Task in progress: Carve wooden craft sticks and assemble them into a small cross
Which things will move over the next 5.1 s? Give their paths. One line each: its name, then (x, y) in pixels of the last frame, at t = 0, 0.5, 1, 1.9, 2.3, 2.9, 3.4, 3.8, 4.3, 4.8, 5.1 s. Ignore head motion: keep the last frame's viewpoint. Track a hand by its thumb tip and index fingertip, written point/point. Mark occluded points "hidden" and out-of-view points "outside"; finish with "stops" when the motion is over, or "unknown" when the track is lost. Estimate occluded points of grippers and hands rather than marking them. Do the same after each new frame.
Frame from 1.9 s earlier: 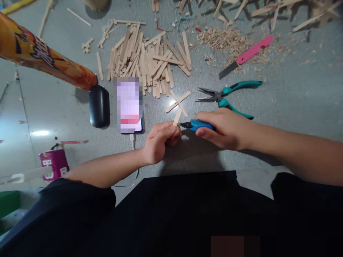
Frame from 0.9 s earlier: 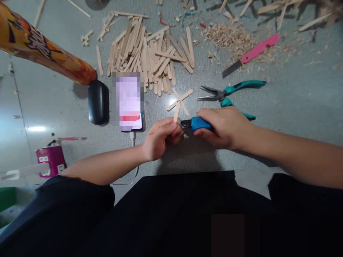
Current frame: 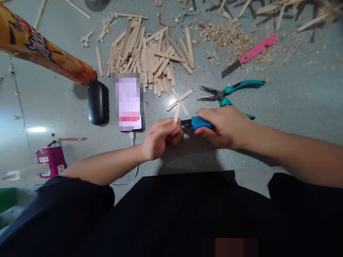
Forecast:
blue utility knife: (199, 124) (198, 123) (198, 120) (200, 121) (200, 122) (203, 125) (201, 128) (198, 121) (200, 121) (200, 124) (210, 112)
right hand: (193, 132)/(198, 125) (188, 130)/(194, 122) (185, 126)/(194, 116) (190, 132)/(194, 121) (191, 133)/(197, 123) (195, 135)/(202, 128) (192, 137)/(196, 128) (187, 129)/(195, 118) (189, 131)/(196, 121) (188, 132)/(194, 124) (192, 124)/(200, 112)

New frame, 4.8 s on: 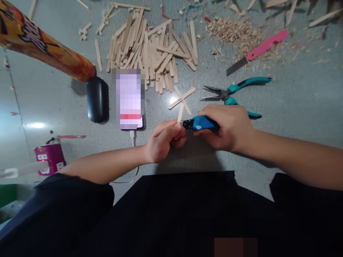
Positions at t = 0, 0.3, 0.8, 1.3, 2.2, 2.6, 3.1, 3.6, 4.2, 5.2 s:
blue utility knife: (203, 124) (214, 112) (204, 119) (206, 115) (204, 117) (207, 123) (208, 115) (207, 115) (208, 117) (204, 127)
left hand: (183, 121)/(171, 138) (182, 117)/(171, 134) (183, 116)/(176, 124) (181, 115)/(176, 123) (183, 116)/(176, 123) (187, 122)/(180, 128) (184, 114)/(175, 120) (191, 123)/(182, 111) (184, 117)/(178, 119) (189, 130)/(178, 133)
right hand: (190, 132)/(196, 123) (195, 123)/(203, 111) (192, 131)/(197, 116) (192, 126)/(201, 110) (194, 130)/(197, 115) (197, 134)/(199, 125) (198, 127)/(201, 116) (199, 127)/(201, 115) (198, 129)/(200, 118) (194, 136)/(201, 126)

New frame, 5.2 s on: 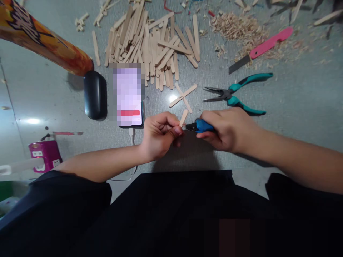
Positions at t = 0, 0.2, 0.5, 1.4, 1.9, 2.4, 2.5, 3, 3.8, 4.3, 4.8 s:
blue utility knife: (204, 126) (203, 123) (204, 119) (206, 126) (205, 119) (207, 113) (207, 114) (206, 119) (207, 112) (217, 107) (214, 106)
wooden craft stick: (182, 123) (181, 118) (180, 116) (183, 122) (181, 116) (179, 113) (180, 113) (182, 113) (184, 123) (191, 120) (195, 121)
left hand: (189, 129)/(178, 131) (189, 125)/(177, 127) (189, 122)/(176, 125) (191, 129)/(178, 130) (191, 122)/(176, 125) (188, 119)/(176, 123) (188, 119)/(176, 123) (191, 118)/(177, 123) (190, 127)/(179, 129) (194, 131)/(185, 131) (199, 133)/(188, 133)
right hand: (194, 135)/(201, 125) (193, 131)/(199, 122) (192, 128)/(200, 114) (197, 137)/(206, 129) (193, 128)/(200, 116) (195, 126)/(204, 108) (198, 127)/(202, 109) (197, 129)/(202, 116) (199, 122)/(209, 113) (193, 130)/(199, 127) (192, 128)/(197, 134)

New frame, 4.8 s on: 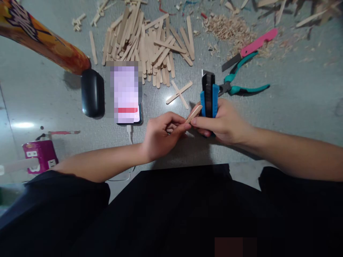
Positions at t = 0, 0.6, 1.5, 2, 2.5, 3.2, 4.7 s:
blue utility knife: (209, 100) (209, 99) (220, 79) (227, 81) (266, 127) (237, 128) (229, 139)
wooden craft stick: (192, 116) (192, 115) (191, 126) (187, 120) (188, 120) hidden (191, 119)
left hand: (196, 126)/(185, 127) (187, 118)/(185, 120) (182, 121)/(188, 120) (190, 153)/(196, 131) (190, 160)/(202, 126) unknown
right hand: (189, 122)/(194, 128) (189, 122)/(201, 122) (205, 85)/(214, 88) (224, 84)/(213, 64) (216, 133)/(214, 101) (200, 128)/(197, 117) (197, 127)/(191, 122)

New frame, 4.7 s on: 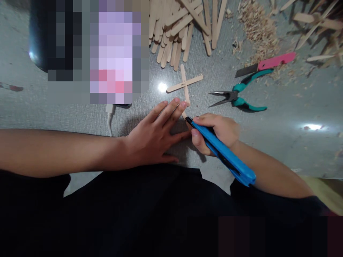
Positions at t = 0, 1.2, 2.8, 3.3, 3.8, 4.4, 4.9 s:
blue utility knife: (223, 152) (217, 155) (225, 154) (224, 155) (224, 155) (223, 154) (211, 156)
right hand: (192, 130)/(190, 123) (189, 131)/(190, 124) (193, 131)/(195, 133) (194, 132)/(198, 133) (192, 132)/(197, 131) (193, 131)/(196, 133) (192, 134)/(192, 138)

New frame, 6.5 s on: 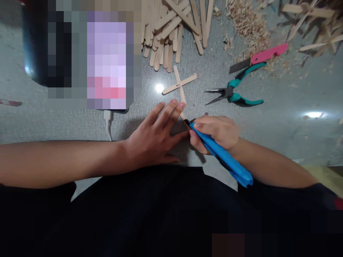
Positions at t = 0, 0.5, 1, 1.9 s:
blue utility knife: (221, 153) (219, 152) (226, 156) (226, 148)
right hand: (190, 131)/(192, 133) (192, 131)/(194, 134) (194, 131)/(200, 132) (193, 128)/(202, 135)

